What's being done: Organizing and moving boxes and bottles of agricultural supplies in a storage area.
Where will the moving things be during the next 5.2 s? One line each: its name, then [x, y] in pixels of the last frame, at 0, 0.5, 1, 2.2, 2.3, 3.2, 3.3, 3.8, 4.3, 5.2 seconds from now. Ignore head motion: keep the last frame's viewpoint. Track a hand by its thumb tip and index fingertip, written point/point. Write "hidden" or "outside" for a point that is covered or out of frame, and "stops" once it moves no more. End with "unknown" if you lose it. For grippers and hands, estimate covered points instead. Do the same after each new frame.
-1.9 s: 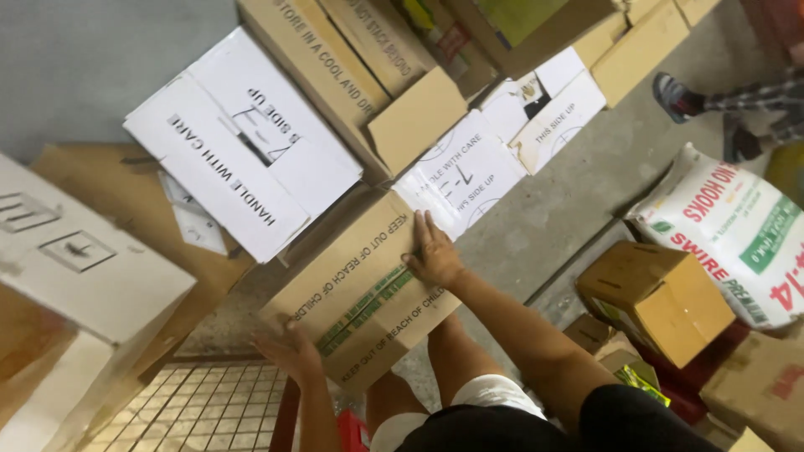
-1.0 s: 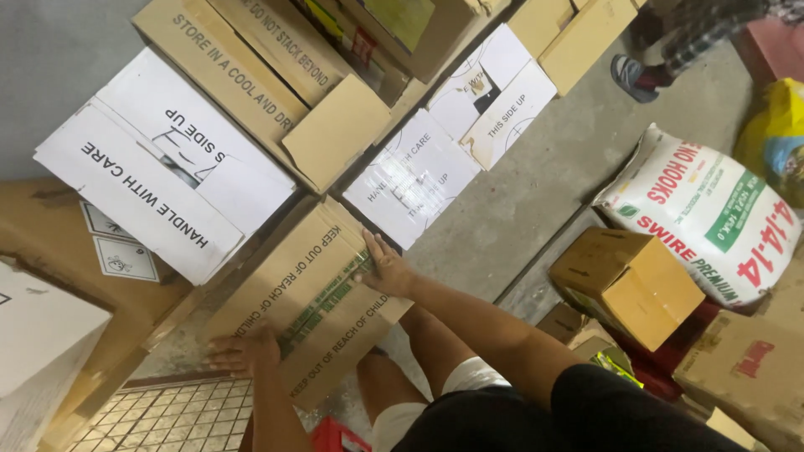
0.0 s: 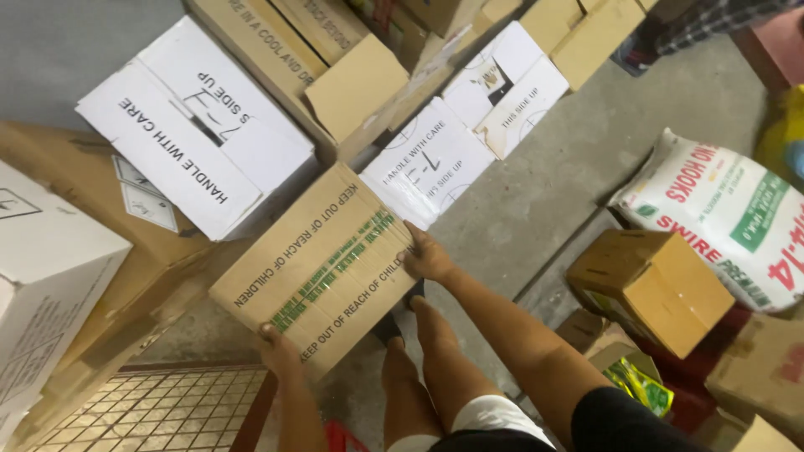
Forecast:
brown 'store in a cool and dry place' carton of dark bottles: [308, 56] [308, 56] [308, 56] [313, 52] [307, 52] [290, 52] [289, 52] [291, 51] [300, 57] [300, 57]
left hand: [265, 322]/[259, 324] [264, 300]/[240, 305] [365, 170]/[339, 136] [370, 100]/[367, 106] [365, 97]/[365, 107] [312, 132]/[286, 96] [308, 131]/[285, 93] [326, 119]/[303, 93] [345, 118]/[331, 114] [297, 327]/[259, 327]
right hand: [401, 256]/[408, 221] [395, 250]/[404, 209] [407, 166]/[400, 118] [423, 132]/[400, 110] [421, 132]/[401, 118] [402, 124]/[384, 119] [399, 119]/[383, 115] [391, 100]/[383, 107] [417, 142]/[404, 112] [366, 256]/[376, 207]

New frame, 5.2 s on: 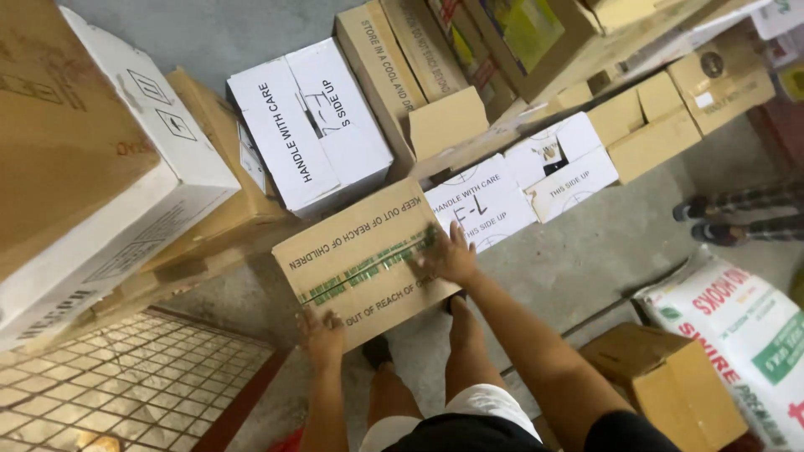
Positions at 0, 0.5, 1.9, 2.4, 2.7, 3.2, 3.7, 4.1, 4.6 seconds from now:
left hand: [336, 315]/[303, 306] [359, 331]/[328, 314] [361, 342]/[330, 324] [336, 295]/[306, 281] [344, 281]/[321, 266] [339, 263]/[311, 259] [356, 250]/[336, 239] [368, 272]/[354, 256] [371, 290]/[360, 268]
right hand: [418, 262]/[436, 222] [425, 359]/[444, 305] [442, 400]/[469, 347] [394, 329]/[417, 284] [389, 308]/[402, 262] [411, 245]/[420, 201] [415, 252]/[429, 213] [413, 276]/[439, 242] [406, 346]/[438, 311]

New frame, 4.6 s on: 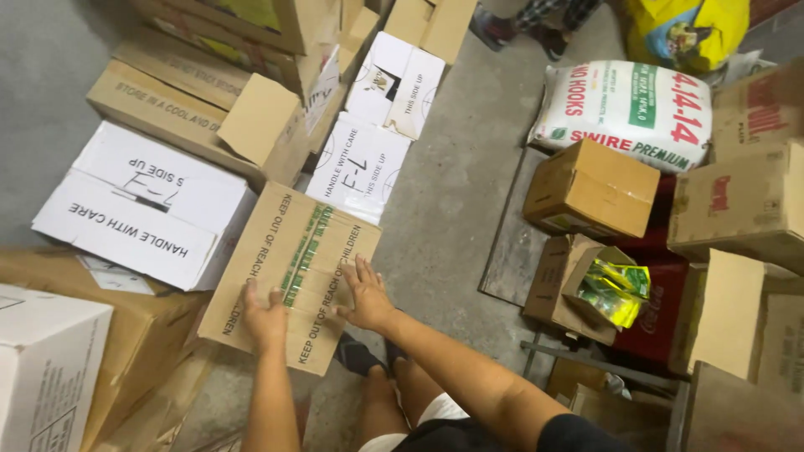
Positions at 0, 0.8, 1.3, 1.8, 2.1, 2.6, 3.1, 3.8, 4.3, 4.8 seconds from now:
brown carton with green printed tape: [291, 276] [299, 262] [311, 287] [327, 301] [328, 300] [362, 308] [427, 276] [313, 246] [127, 188] outside
left hand: [276, 290]/[251, 279] [241, 293]/[208, 282] [304, 340]/[264, 352] [246, 318]/[264, 322] [253, 328]/[270, 329] [252, 382]/[273, 374] outside/[281, 425] [88, 391]/[140, 345] outside/[5, 290] outside
right hand: [336, 312]/[344, 264] [333, 274]/[350, 270] [348, 266]/[365, 228] [357, 245]/[339, 254] [336, 240]/[323, 250] [339, 236]/[330, 247] [367, 242]/[359, 250] [277, 157]/[282, 158] outside outside/[8, 37]

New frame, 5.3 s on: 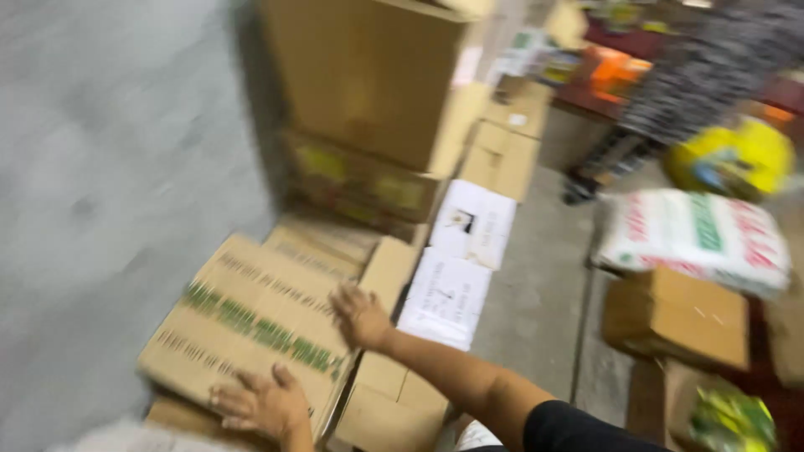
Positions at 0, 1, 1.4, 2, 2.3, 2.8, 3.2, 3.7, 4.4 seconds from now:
small plain brown carton with folded flaps: [392, 404] [392, 404] [392, 404] [392, 404] [382, 416] [377, 432] [378, 428] [377, 426] [383, 392]
left hand: [286, 360]/[238, 368] [454, 408]/[422, 392] outside [425, 429]/[407, 414] [426, 438]/[412, 438] outside outside outside outside
right hand: [337, 322]/[331, 293] [476, 420]/[458, 373] outside/[443, 407] [435, 427]/[411, 406] [414, 420]/[390, 404] [437, 433]/[431, 435] [466, 437]/[461, 437] [459, 443]/[442, 438] [442, 445]/[428, 433]

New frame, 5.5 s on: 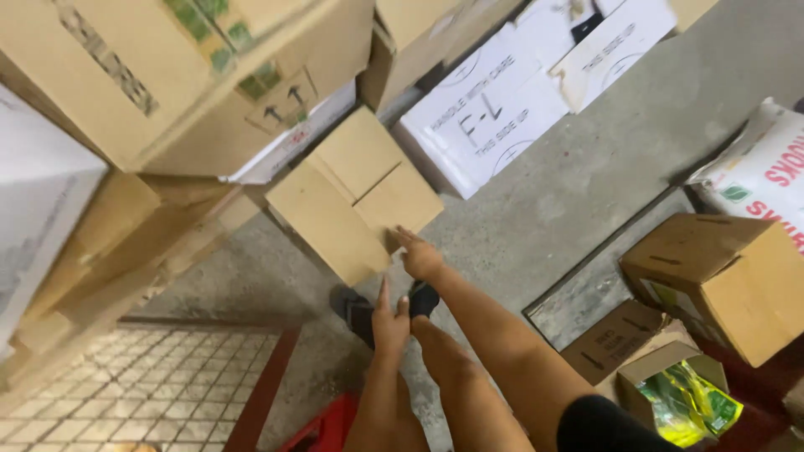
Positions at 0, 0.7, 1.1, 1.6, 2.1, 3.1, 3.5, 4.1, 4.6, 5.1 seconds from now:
left hand: [405, 297]/[383, 275] [608, 303]/[585, 237] [776, 324]/[764, 246] outside outside outside outside outside outside outside
right hand: [403, 261]/[391, 233] [665, 339]/[699, 262] outside outside outside outside outside outside outside outside

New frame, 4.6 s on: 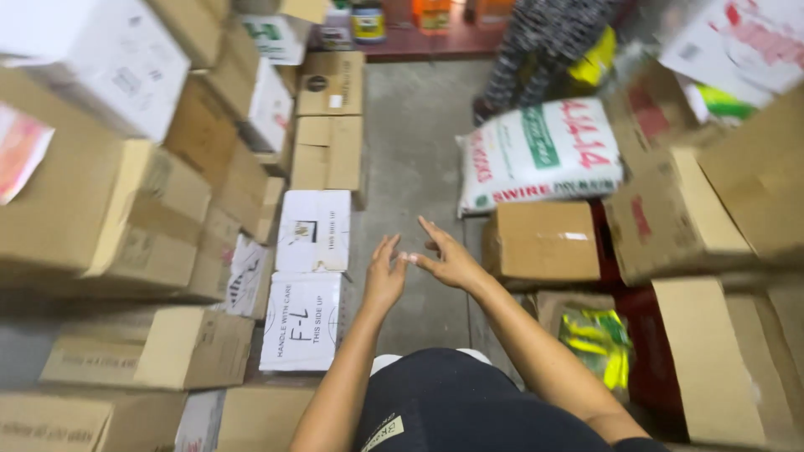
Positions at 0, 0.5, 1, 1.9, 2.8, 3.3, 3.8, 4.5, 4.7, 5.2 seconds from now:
large brown carton with pink Rubex label: [50, 176] [50, 176] [50, 176] outside outside outside [26, 199] [363, 65] [495, 58] [618, 81]
left hand: [402, 254]/[395, 234] [294, 287]/[273, 271] [205, 313]/[181, 300] outside outside outside [81, 335]/[15, 336] [282, 188]/[256, 143] [364, 119]/[368, 85] [519, 98]/[517, 76]
right hand: [411, 259]/[420, 215] [311, 271]/[310, 217] [221, 266]/[210, 210] outside outside [23, 208]/outside [239, 184]/[235, 143] [517, 149]/[522, 100] [633, 138]/[635, 98] [687, 156]/[698, 133]

